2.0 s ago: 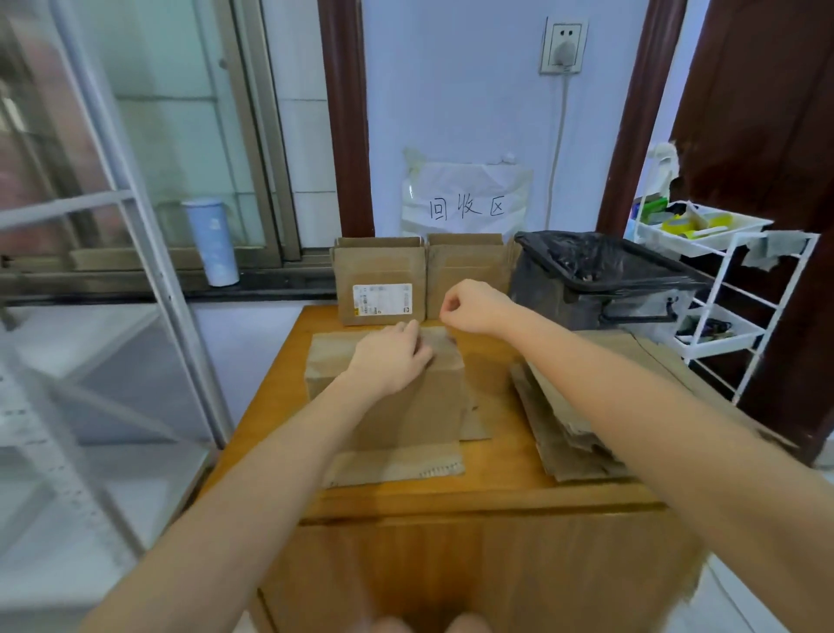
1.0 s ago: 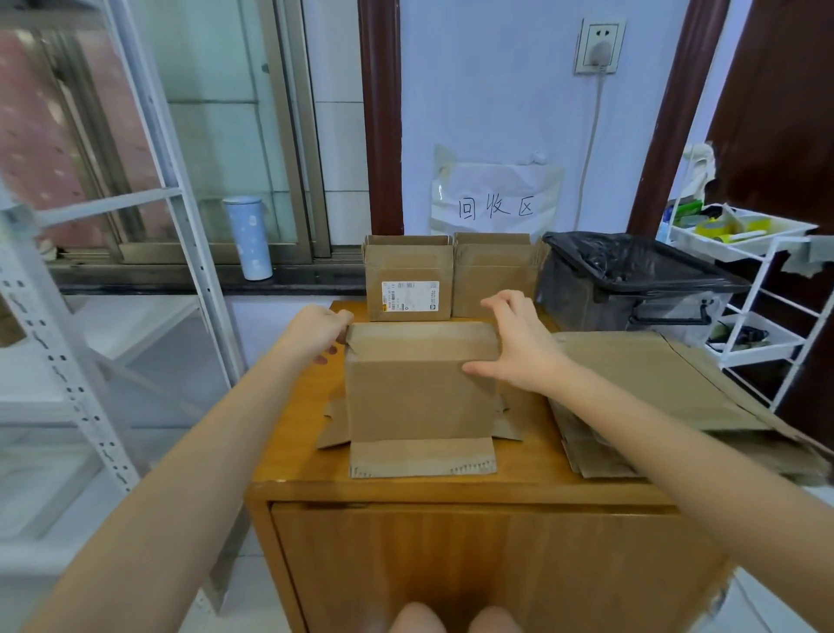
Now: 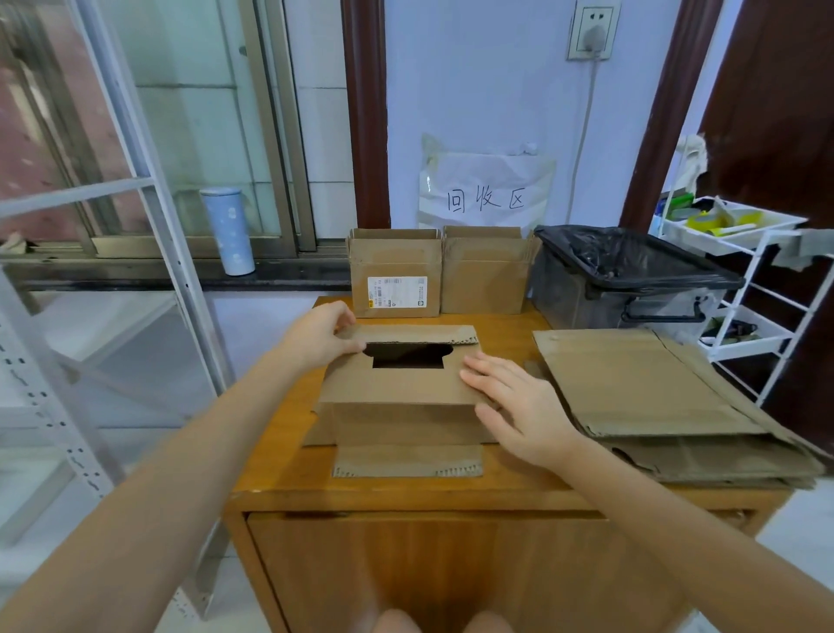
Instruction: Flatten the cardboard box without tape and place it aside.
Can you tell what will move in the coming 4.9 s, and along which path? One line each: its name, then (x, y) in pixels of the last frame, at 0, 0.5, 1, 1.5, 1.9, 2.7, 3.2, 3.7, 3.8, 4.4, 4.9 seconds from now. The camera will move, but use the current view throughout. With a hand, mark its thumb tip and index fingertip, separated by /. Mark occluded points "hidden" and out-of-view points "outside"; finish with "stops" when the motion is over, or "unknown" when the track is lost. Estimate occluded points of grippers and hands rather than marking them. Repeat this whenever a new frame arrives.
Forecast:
plain brown cardboard box: (405, 398) (404, 390) (408, 387) (413, 386) (413, 387) (417, 376) (395, 343) (397, 392) (396, 396) (399, 417) (393, 432)
left hand: (365, 342)/(356, 319) (359, 298)/(339, 304) (380, 330)/(362, 323) (338, 317)/(339, 317) (343, 303)/(353, 322) (361, 360)/(344, 343) (344, 315)/(334, 340) (347, 378)/(325, 398) (345, 391)/(319, 400) (374, 409)/(350, 386) (370, 423)/(352, 401)
right hand: (476, 395)/(460, 374) (458, 376)/(460, 380) (441, 348)/(465, 348) (454, 333)/(480, 334) (487, 317)/(492, 331) (468, 399)/(476, 331) (470, 317)/(483, 324) (471, 381)/(490, 382) (468, 390)/(487, 388) (461, 417)/(479, 419) (404, 425)/(415, 393)

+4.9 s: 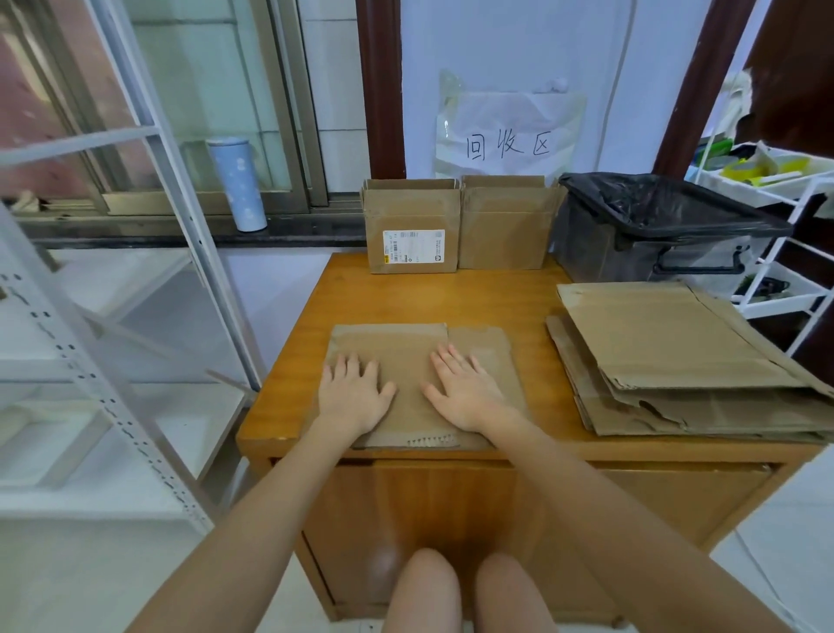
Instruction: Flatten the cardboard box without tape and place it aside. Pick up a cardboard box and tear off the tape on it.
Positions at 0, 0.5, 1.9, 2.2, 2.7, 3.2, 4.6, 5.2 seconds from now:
plain brown cardboard box: (412, 385) (417, 386) (574, 291) (656, 322) (628, 359) (627, 347) (671, 344) (671, 344)
left hand: (389, 376)/(371, 355) (394, 365)/(381, 342) (574, 274)/(513, 252) (666, 307)/(598, 305) (632, 341)/(580, 334) (619, 320)/(583, 305) (392, 262)/(363, 239) (392, 257)/(368, 240)
right hand: (423, 378)/(434, 347) (438, 369)/(451, 344) (650, 293)/(708, 278) (747, 324)/(786, 315) (716, 351)/(745, 335) (699, 313)/(711, 296) (443, 261)/(457, 238) (431, 259)/(459, 236)

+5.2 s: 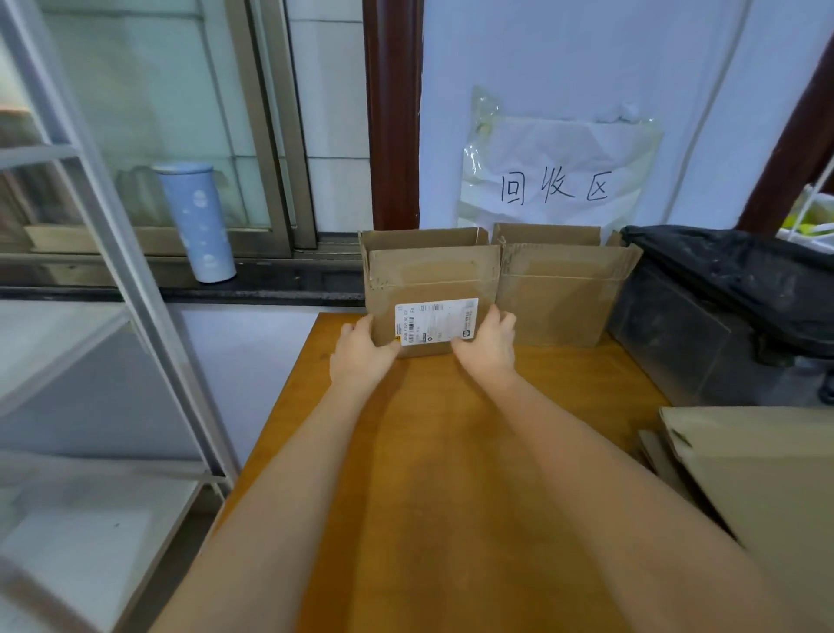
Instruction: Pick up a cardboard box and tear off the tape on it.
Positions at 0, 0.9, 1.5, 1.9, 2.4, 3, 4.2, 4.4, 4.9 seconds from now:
cardboard box with white shipping label: (431, 292) (414, 294) (437, 310) (536, 389) (585, 552) (543, 565) outside outside outside
strip of clear packing tape: hidden hidden hidden hidden (591, 413) (524, 424) (529, 499) (538, 520) (551, 537)
left hand: (401, 336)/(368, 309) (384, 323)/(356, 304) (364, 295)/(322, 284) (398, 306)/(411, 303) (412, 445)/(449, 430) (516, 607)/(380, 476) outside/(438, 558) outside/(462, 520) outside/(512, 556)
right hand: (454, 338)/(492, 306) (453, 327)/(480, 302) (513, 296)/(550, 263) (655, 343)/(652, 301) (730, 382)/(729, 448) (639, 399)/(639, 368) outside/(503, 545) outside/(511, 559) outside/(562, 580)

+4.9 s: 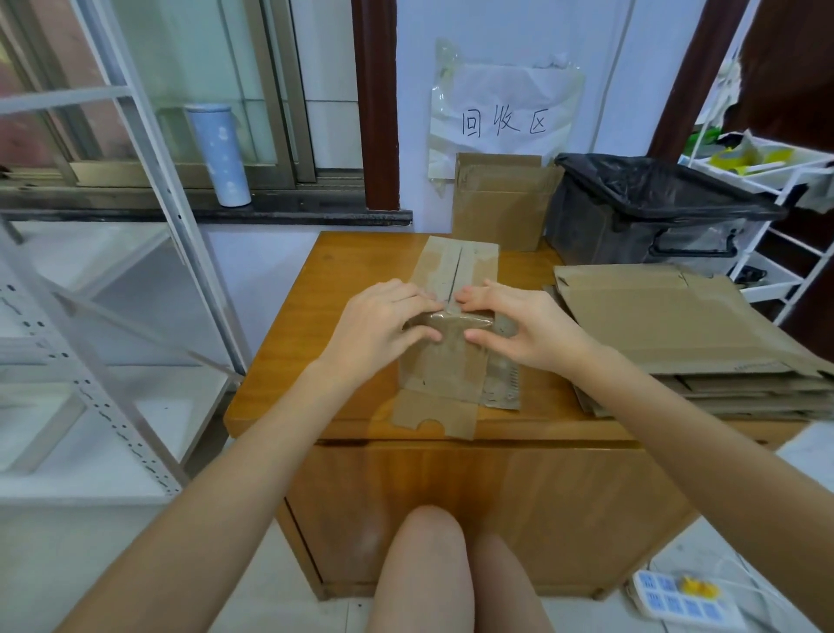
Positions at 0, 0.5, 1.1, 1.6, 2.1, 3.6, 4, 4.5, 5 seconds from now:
strip of clear packing tape: (453, 285) (451, 286) (458, 289) (464, 293) (465, 292) (466, 286) stops
left hand: (441, 336)/(437, 305) (440, 321)/(435, 305) (466, 330)/(439, 311) (478, 328)/(446, 315) (443, 335)/(457, 304) (465, 296)/(445, 307) (479, 302)/(442, 313) (494, 296)/(445, 306) (495, 293)/(443, 306)
right hand: (467, 332)/(459, 308) (470, 330)/(469, 321) (480, 312)/(482, 315) (493, 305)/(494, 309) (494, 302)/(497, 307) (490, 328)/(505, 297) (493, 325)/(504, 301) (486, 318)/(506, 297) (497, 327)/(505, 299)

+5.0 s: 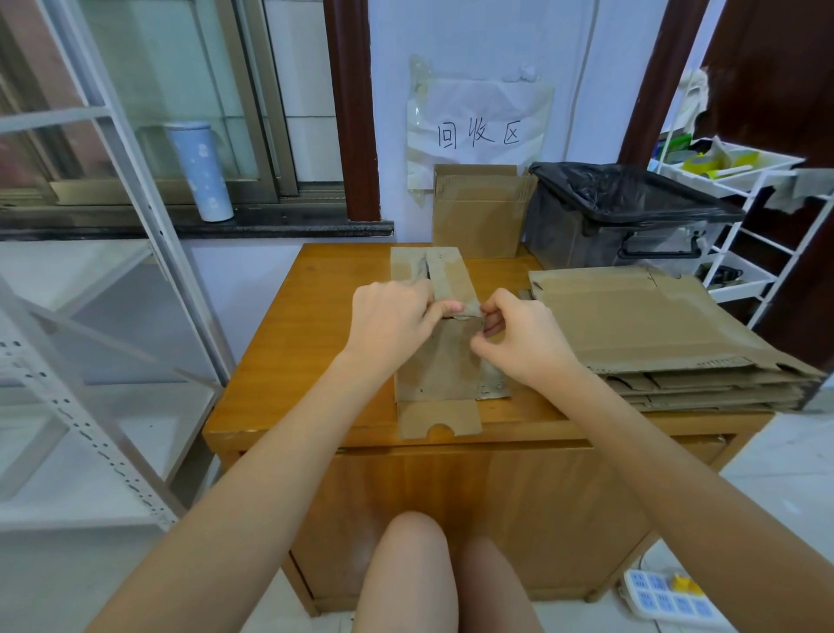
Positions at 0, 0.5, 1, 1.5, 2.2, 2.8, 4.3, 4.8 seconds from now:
strip of clear packing tape: (442, 290) (443, 292) (444, 291) (445, 296) (448, 293) (451, 297) (429, 310) (416, 300)
left hand: (464, 298)/(415, 312) (461, 291)/(418, 311) (463, 292)/(418, 312) (472, 309)/(421, 314) (471, 304)/(417, 314) (472, 314)/(420, 316) (430, 299)/(423, 284) (414, 324)/(399, 289)
right hand: (469, 331)/(477, 304) (459, 313)/(479, 307) (468, 313)/(477, 318) (477, 323)/(476, 315) (488, 332)/(475, 297) (494, 333)/(492, 334) (419, 305)/(417, 307) (423, 292)/(425, 295)

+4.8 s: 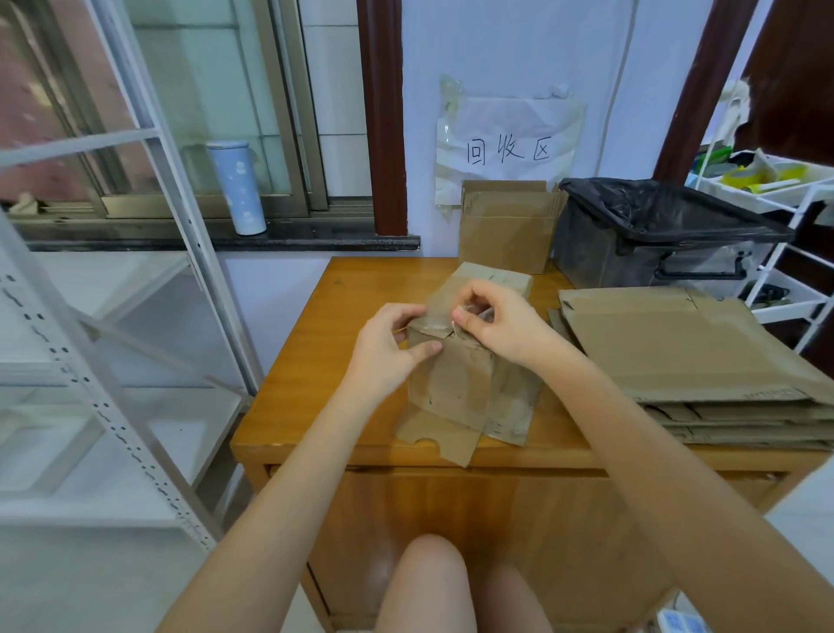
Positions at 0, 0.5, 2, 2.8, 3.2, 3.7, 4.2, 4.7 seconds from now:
strip of clear packing tape: (443, 320) (445, 303) (453, 319) (454, 313) (459, 304) (472, 307) (471, 312) (468, 300)
left hand: (440, 344)/(426, 307) (431, 349)/(439, 325) (455, 359)/(439, 325) (414, 324)/(430, 313) (458, 285)/(457, 258) (468, 290)/(472, 283) (471, 304)/(478, 293) (480, 312)/(481, 282)
right hand: (451, 312)/(452, 315) (456, 309)/(458, 309) (462, 300)/(460, 301) (466, 298)/(461, 293) (470, 294)/(468, 294) (469, 289)/(459, 293) (474, 298)/(466, 305) (479, 286)/(471, 291)

